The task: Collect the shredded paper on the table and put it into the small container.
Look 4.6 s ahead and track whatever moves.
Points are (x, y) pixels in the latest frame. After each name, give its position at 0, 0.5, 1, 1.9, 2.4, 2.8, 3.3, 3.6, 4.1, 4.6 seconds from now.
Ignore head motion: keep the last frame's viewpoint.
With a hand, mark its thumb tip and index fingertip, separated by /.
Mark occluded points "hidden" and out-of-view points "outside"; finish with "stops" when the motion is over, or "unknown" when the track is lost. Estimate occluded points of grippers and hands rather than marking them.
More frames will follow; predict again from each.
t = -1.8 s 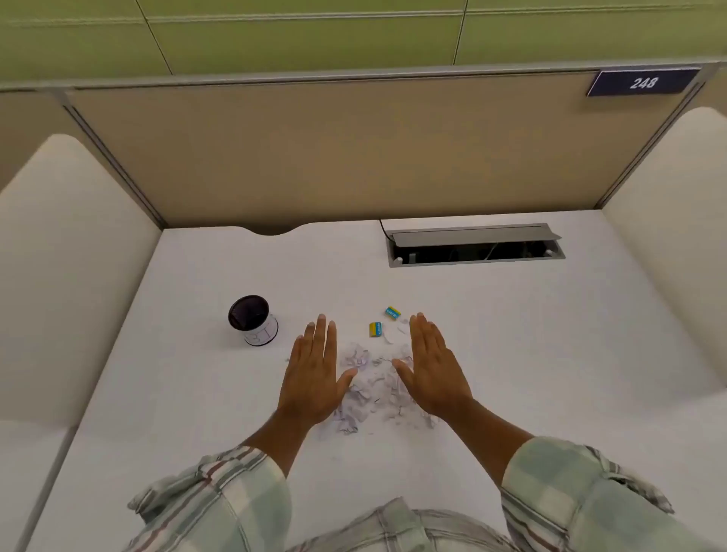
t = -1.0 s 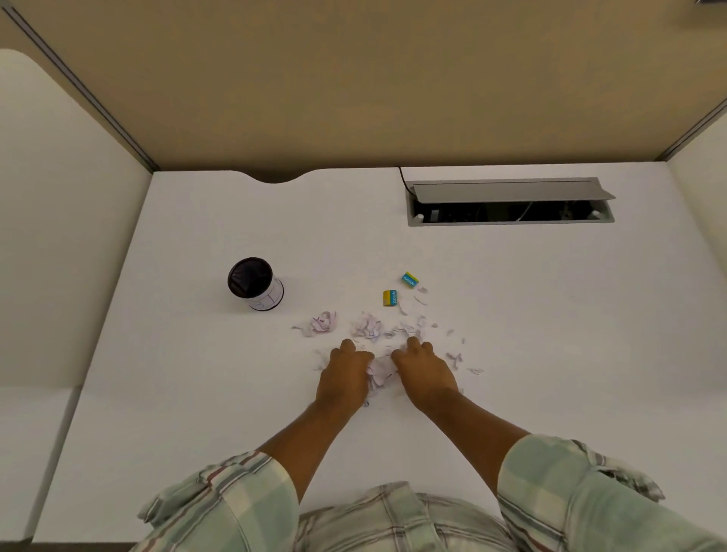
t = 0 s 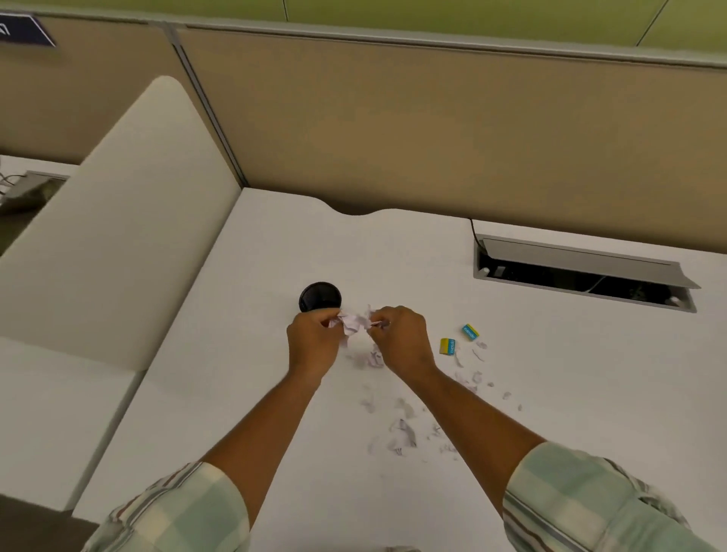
shredded white paper: (356, 322) (300, 281) (299, 288) (327, 291) (321, 302) (403, 425) (403, 425) (418, 414) (423, 423) (420, 406)
left hand: (342, 322)/(347, 312) (298, 280)/(293, 271) (300, 287)/(296, 276) (322, 287)/(323, 294) (301, 304)/(307, 298) (325, 363)/(326, 349) (373, 416)/(360, 364) (371, 404)/(370, 375) (420, 450)/(406, 399) (393, 432)/(397, 428)
right hand: (372, 325)/(371, 324) (325, 287)/(324, 297) (347, 287)/(333, 284) (356, 296)/(344, 296) (371, 306)/(359, 304) (370, 357)/(370, 336) (400, 399)/(382, 384) (432, 375)/(424, 354) (421, 398)/(411, 370) (438, 404)/(427, 395)

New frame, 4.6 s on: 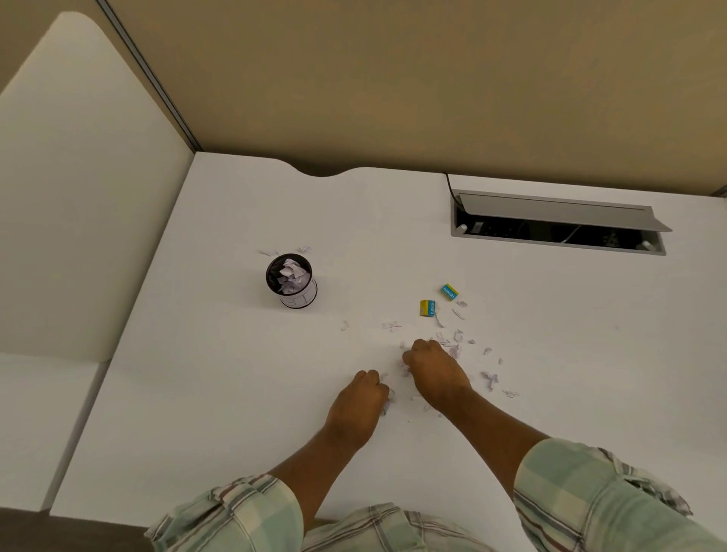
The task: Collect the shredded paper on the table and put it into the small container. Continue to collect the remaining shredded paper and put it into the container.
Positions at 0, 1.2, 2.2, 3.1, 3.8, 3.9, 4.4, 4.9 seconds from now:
shredded white paper: (403, 370) (290, 274) (271, 277) (279, 281) (373, 397) (373, 397) (459, 353) (443, 389)
left hand: (377, 398)/(381, 393) (276, 277)/(283, 274) (256, 286)/(264, 287) (276, 313)/(274, 310) (341, 370)/(315, 338) (354, 379)/(328, 345) (394, 371)/(375, 340) (416, 361)/(401, 324)
right hand: (421, 366)/(409, 358) (323, 283)/(317, 286) (287, 273)/(289, 270) (289, 274)/(292, 279) (366, 346)/(345, 322) (377, 357)/(356, 332) (434, 362)/(421, 328) (463, 344)/(450, 306)

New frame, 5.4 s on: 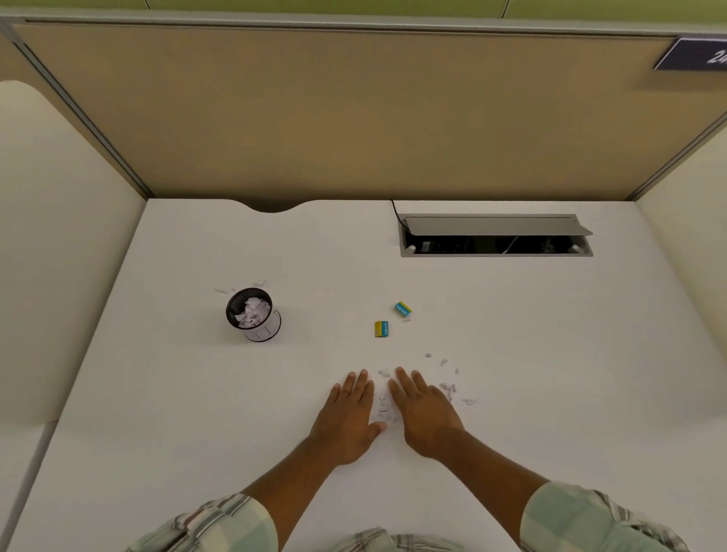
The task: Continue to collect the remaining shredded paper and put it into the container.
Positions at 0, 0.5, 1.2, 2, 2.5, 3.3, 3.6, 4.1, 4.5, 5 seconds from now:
shredded white paper: (385, 404) (393, 407) (383, 414) (374, 405) (369, 399) (356, 379) (296, 330) (249, 316) (251, 315) (262, 307)
left hand: (383, 418)/(369, 376) (329, 418)/(324, 412) (318, 432)/(313, 446) (362, 435)/(348, 394) (363, 395)/(357, 398) (325, 389)/(326, 392) (274, 380)/(274, 380) (236, 392)/(237, 392) (235, 360)/(234, 361) (246, 305)/(246, 305)
right hand: (412, 416)/(394, 375) (477, 399)/(471, 383) (456, 411)/(450, 404) (390, 437)/(396, 386) (369, 404)/(369, 386) (356, 375)/(361, 376) (289, 330)/(290, 334) (250, 314)/(249, 312) (250, 313)/(245, 306) (307, 316)/(300, 312)

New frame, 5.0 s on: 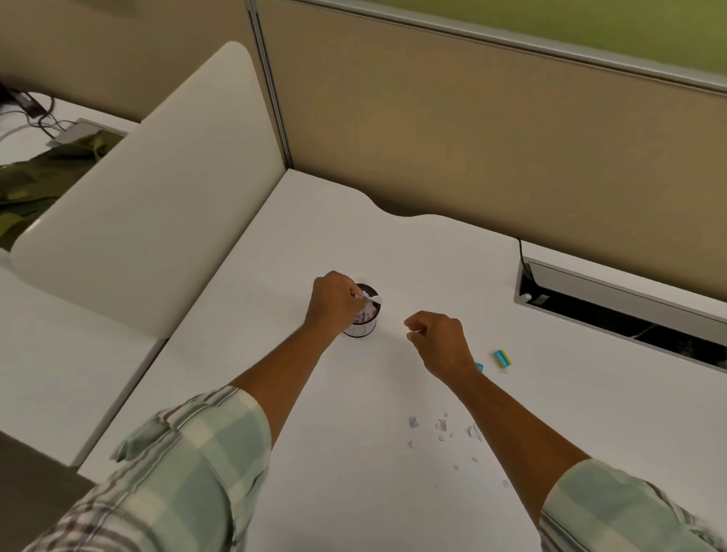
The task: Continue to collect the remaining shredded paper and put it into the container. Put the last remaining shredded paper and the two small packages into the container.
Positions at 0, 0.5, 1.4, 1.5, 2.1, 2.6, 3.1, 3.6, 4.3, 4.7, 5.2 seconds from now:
shredded white paper: (365, 305) (368, 311) (443, 427) (443, 427) (443, 427) (443, 427) (443, 427) (447, 425) (463, 448) (458, 445) (453, 447)
left hand: (361, 302)/(361, 301) (357, 309)/(361, 292) (383, 309)/(380, 301) (401, 329)/(398, 319) (424, 442)/(410, 399) (431, 455)/(419, 409) (429, 455)/(418, 409) (437, 473)/(422, 417) (408, 448)/(416, 455) (433, 467)/(443, 472) (437, 499)/(434, 501)
right hand: (415, 334)/(408, 326) (465, 403)/(450, 402) (535, 441)/(533, 421) (548, 441)/(553, 417) (486, 475)/(495, 432) (503, 407)/(515, 378) (496, 420)/(502, 389) (480, 462)/(483, 423) (550, 491)/(532, 481) (480, 472)/(465, 464) (538, 498)/(515, 481)

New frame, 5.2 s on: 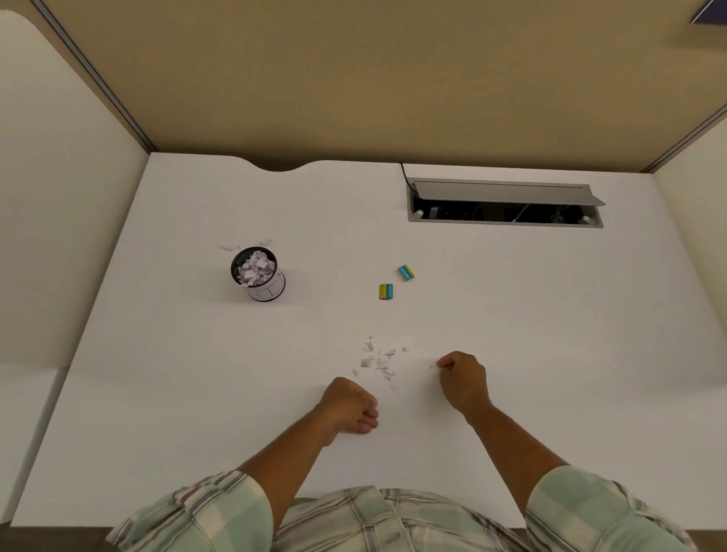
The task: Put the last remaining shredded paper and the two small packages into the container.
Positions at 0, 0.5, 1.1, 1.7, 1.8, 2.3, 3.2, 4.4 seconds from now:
shredded white paper: (378, 360) (375, 363) (370, 361) (363, 360) (373, 365) (384, 369) (341, 307) (241, 268)
left hand: (374, 406)/(373, 410) (359, 381)/(365, 382) (353, 372)/(365, 367) (320, 365)/(326, 358) (319, 368)/(326, 362) (315, 372)/(322, 366) (302, 397)/(293, 337) (300, 396)/(291, 336)
right hand: (455, 373)/(437, 368) (408, 360)/(396, 360) (384, 354)/(378, 344) (377, 373)/(372, 367) (391, 378)/(385, 379) (411, 390)/(400, 390) (348, 315)/(345, 309) (254, 256)/(247, 264)

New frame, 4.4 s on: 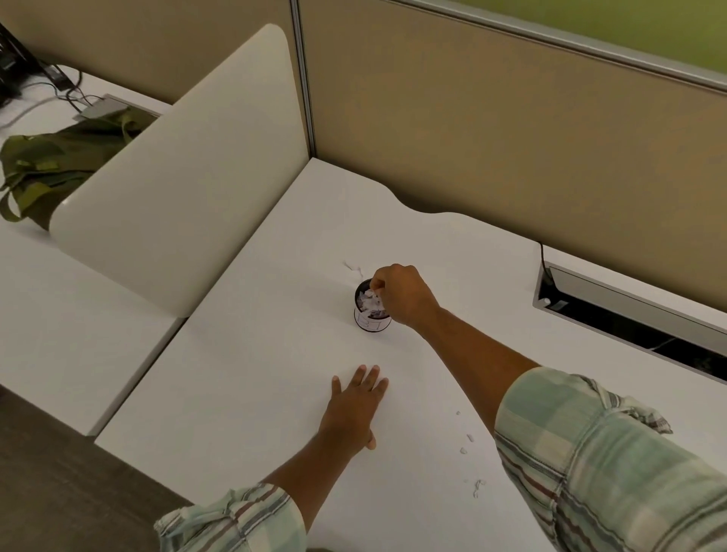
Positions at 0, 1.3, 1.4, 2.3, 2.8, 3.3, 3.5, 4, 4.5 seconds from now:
left hand: (370, 442)/(381, 376) (366, 281)/(357, 264) (363, 277)/(361, 271) (366, 295)/(364, 291) (367, 296)/(363, 285) (423, 383)/(426, 370) (454, 429)/(448, 402) (468, 455)/(460, 410) (475, 443)/(471, 422)
right hand: (387, 291)/(377, 295) (388, 275)/(386, 273) (388, 273)/(388, 277) (387, 295)/(382, 301) (425, 311)/(421, 311) (503, 427)/(509, 423) (497, 478)/(505, 466) (485, 492)/(485, 478) (488, 478)/(485, 484)

